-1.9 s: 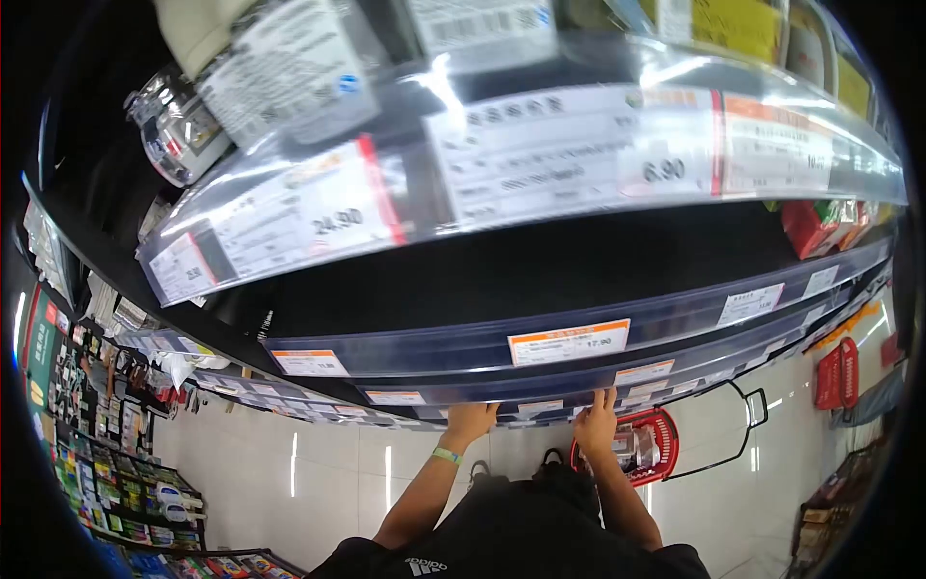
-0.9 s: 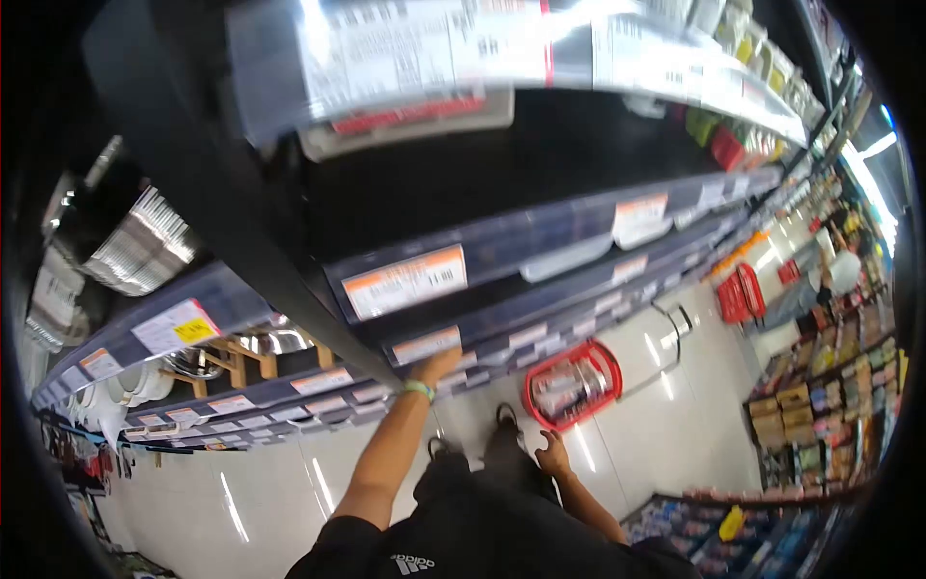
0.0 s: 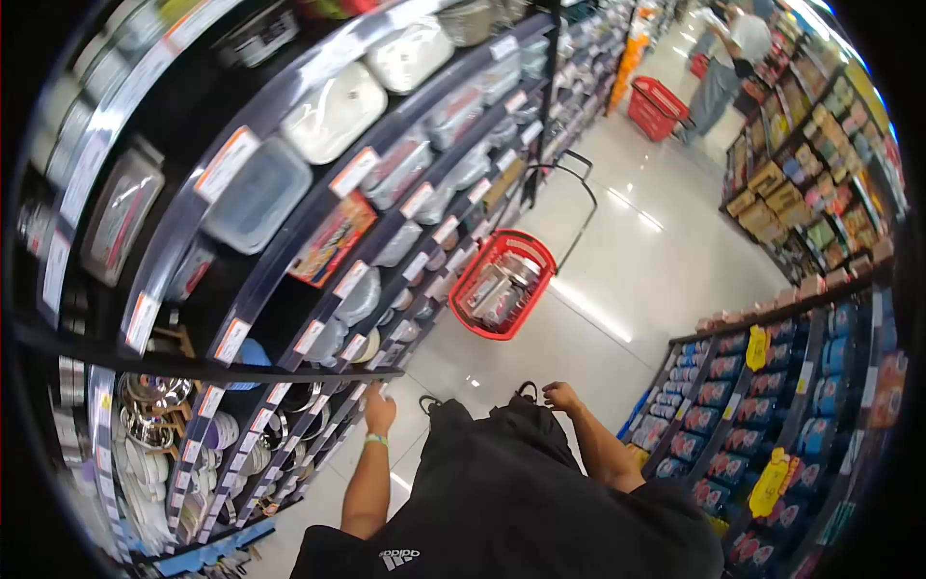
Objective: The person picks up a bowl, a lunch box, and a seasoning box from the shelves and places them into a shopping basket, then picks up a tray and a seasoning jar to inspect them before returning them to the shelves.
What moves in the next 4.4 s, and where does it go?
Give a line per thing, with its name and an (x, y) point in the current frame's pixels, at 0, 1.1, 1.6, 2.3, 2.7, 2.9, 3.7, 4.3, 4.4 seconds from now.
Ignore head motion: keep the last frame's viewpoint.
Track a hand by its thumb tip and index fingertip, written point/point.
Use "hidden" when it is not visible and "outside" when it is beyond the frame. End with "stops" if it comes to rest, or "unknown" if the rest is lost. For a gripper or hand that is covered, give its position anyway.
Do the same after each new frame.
beige rectangular seasoning box with red label: (482, 289) (482, 289) (482, 289) (485, 285) (492, 298) (508, 297) (449, 293) (449, 303) (450, 303)
left hand: (384, 398)/(376, 387) (432, 326)/(435, 325) (454, 313)/(456, 310) (498, 283)/(496, 279) (482, 292)/(477, 295) (484, 277)/(476, 282) (411, 278)/(425, 287) (415, 286)/(428, 300) (419, 284)/(430, 299)
right hand: (545, 395)/(542, 391) (550, 352)/(548, 352) (560, 320)/(558, 328) (497, 274)/(510, 277) (507, 274)/(512, 283) (531, 265)/(533, 278) (467, 274)/(471, 290) (467, 285)/(463, 295) (471, 285)/(466, 297)

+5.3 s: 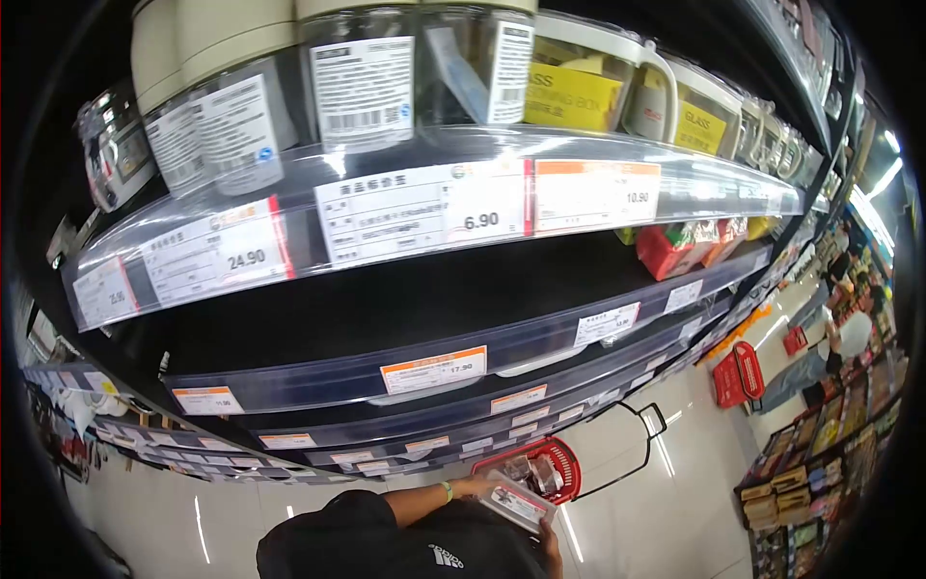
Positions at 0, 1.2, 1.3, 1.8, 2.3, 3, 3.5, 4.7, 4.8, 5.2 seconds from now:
beige rectangular seasoning box with red label: (515, 502) (378, 345) (365, 329) (271, 300) (251, 297) (229, 322) (229, 332) (235, 379) (235, 379) (252, 310)
left hand: (503, 482)/(495, 482) (263, 409)/(190, 347) (245, 395)/(180, 335) (181, 351)/(145, 309) (192, 348)/(180, 318) (163, 361)/(121, 329) (199, 376)/(133, 338) (180, 413)/(150, 357) (178, 404)/(140, 369) (184, 361)/(130, 331)
right hand: (543, 519)/(531, 523) (457, 400)/(526, 279) (442, 388)/(483, 265) (324, 305)/(355, 278) (295, 303)/(323, 280) (244, 325)/(266, 270) (286, 378)/(241, 351) (317, 424)/(254, 313) (326, 414)/(240, 315) (311, 347)/(330, 258)

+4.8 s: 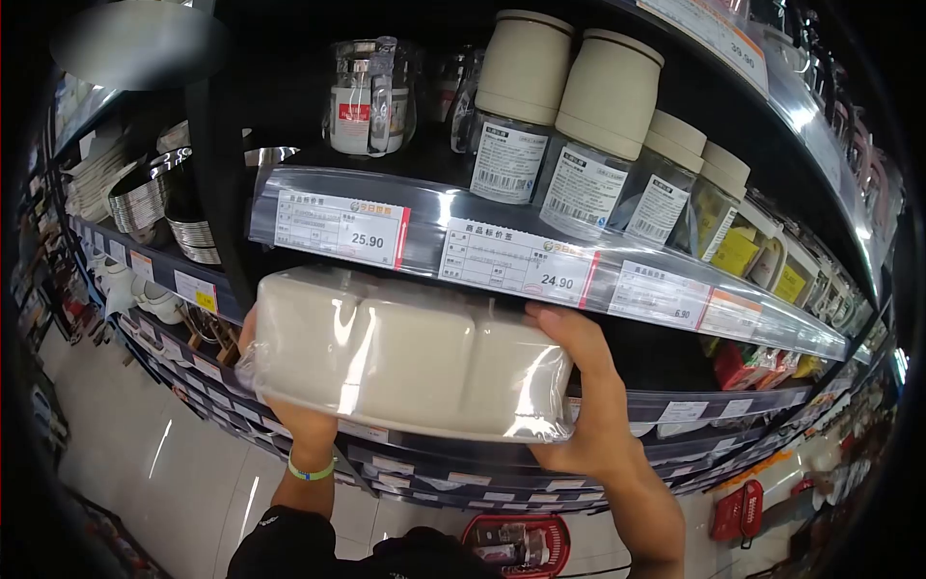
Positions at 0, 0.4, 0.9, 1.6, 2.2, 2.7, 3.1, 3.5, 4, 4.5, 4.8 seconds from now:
beige rectangular seasoning box with red label: (409, 359) (439, 307) (421, 297) (409, 295) (427, 294) stops
left hand: (325, 357)/(282, 306) (353, 322)/(301, 267) (363, 314)/(349, 273) (365, 318)/(365, 290) (369, 340)/(374, 316) (410, 386)/(394, 344) (466, 511)/(466, 516) (389, 537)/(382, 535) (507, 536)/(507, 539) (511, 549)/(510, 551) (520, 552)/(517, 555)
right hand: (519, 412)/(539, 316) (507, 357)/(548, 296) (493, 319)/(516, 297) (498, 310)/(511, 298) (537, 377)/(549, 351) (543, 429)/(555, 396) (510, 577)/(509, 575) outside outside (526, 575)/(521, 575) (526, 569)/(522, 569)

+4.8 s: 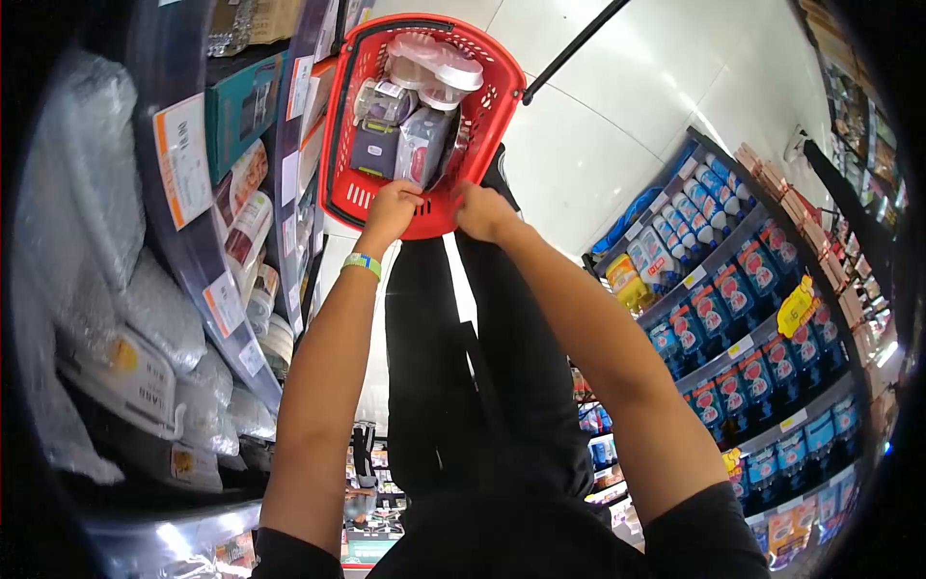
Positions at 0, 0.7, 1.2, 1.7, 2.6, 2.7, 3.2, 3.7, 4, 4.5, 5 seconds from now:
white tray set of two jars with yellow and red lids: (434, 67) (432, 66) (434, 68) (451, 128) (383, 474) (374, 495) (354, 539) outside outside hidden hidden
left hand: (412, 195)/(419, 190) (439, 144)/(443, 140) (475, 155)/(477, 156) (387, 203)/(389, 200) (286, 518)/(331, 501) (285, 539)/(325, 526) (283, 572)/(306, 553) outside outside unknown
right hand: (461, 210)/(460, 198) (469, 61)/(458, 78) (462, 65)/(456, 69) (501, 146)/(506, 130) (449, 542)/(433, 519) (436, 554)/(412, 538) outside outside unknown

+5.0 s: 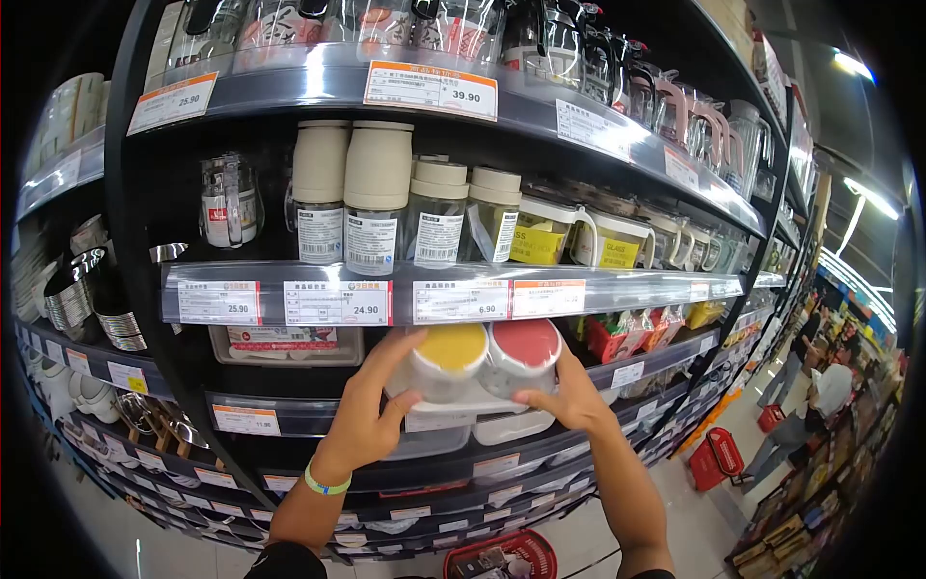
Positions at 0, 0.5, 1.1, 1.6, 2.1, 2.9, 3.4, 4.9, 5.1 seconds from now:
white tray set of two jars with yellow and red lids: (477, 365) (468, 357) (449, 351) (440, 354) (447, 346) (456, 338) stops
left hand: (427, 397)/(420, 340) (417, 362)/(413, 316) (411, 368)/(402, 317) (416, 363)/(399, 324) (427, 382)/(432, 360) (429, 554)/(432, 554) (391, 576)/(388, 578) outside (477, 577)/outside
right hand: (512, 399)/(535, 325) (505, 356)/(515, 317) (478, 349)/(490, 310) (485, 352)/(494, 311) (511, 365)/(528, 342) outside outside outside outside

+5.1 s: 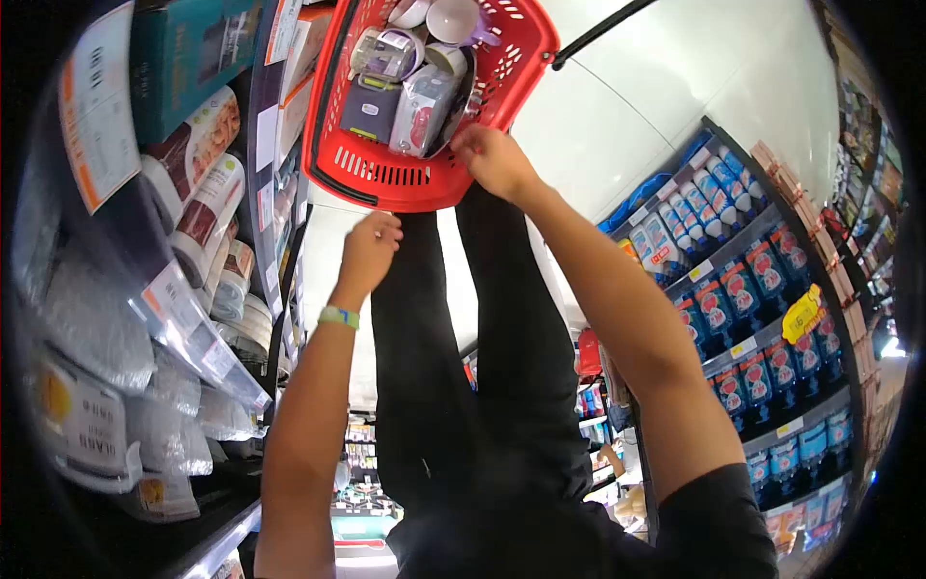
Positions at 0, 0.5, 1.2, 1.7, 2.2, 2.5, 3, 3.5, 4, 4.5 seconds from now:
glass seasoning jar with cream lid and handle: (386, 54) (379, 54) (413, 61) (418, 305) (318, 554) outside outside hidden hidden hidden
left hand: (386, 231)/(397, 223) (407, 141)/(415, 134) (388, 106)/(379, 106) (409, 439)/(380, 374) outside outside outside unknown
right hand: (464, 150)/(460, 147) (381, 66)/(401, 18) (420, 79)/(436, 57) (446, 452)/(501, 367) outside outside outside unknown

